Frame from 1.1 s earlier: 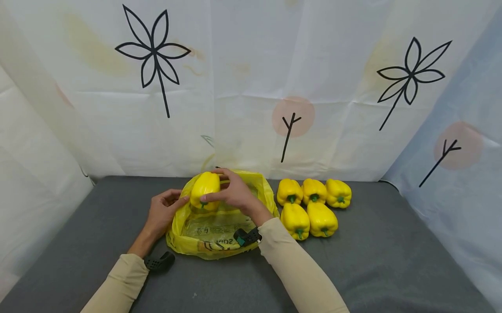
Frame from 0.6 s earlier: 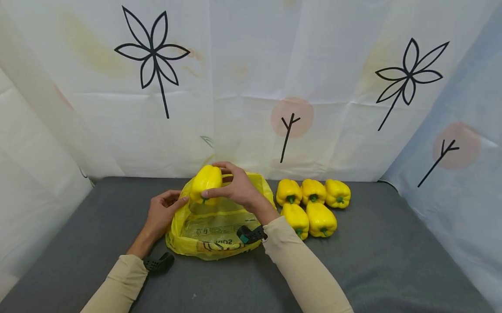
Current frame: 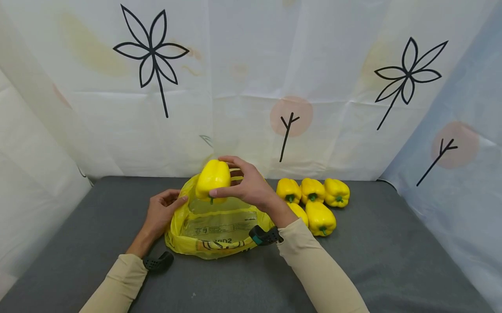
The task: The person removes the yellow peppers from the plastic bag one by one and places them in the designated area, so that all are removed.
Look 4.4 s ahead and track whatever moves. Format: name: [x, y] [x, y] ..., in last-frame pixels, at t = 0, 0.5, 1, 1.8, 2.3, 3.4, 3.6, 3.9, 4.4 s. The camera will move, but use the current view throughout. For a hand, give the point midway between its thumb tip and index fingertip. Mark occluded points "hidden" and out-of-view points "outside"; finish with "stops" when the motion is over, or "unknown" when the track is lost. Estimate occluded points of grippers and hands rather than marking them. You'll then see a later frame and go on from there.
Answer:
yellow bell pepper: [213, 180] [224, 180] [238, 181] [266, 184] [288, 185] [333, 188] [341, 189] [350, 194] [355, 212]
right hand: [213, 175] [224, 176] [238, 176] [267, 179] [290, 180] [337, 181] [344, 182] [351, 188] [357, 204]

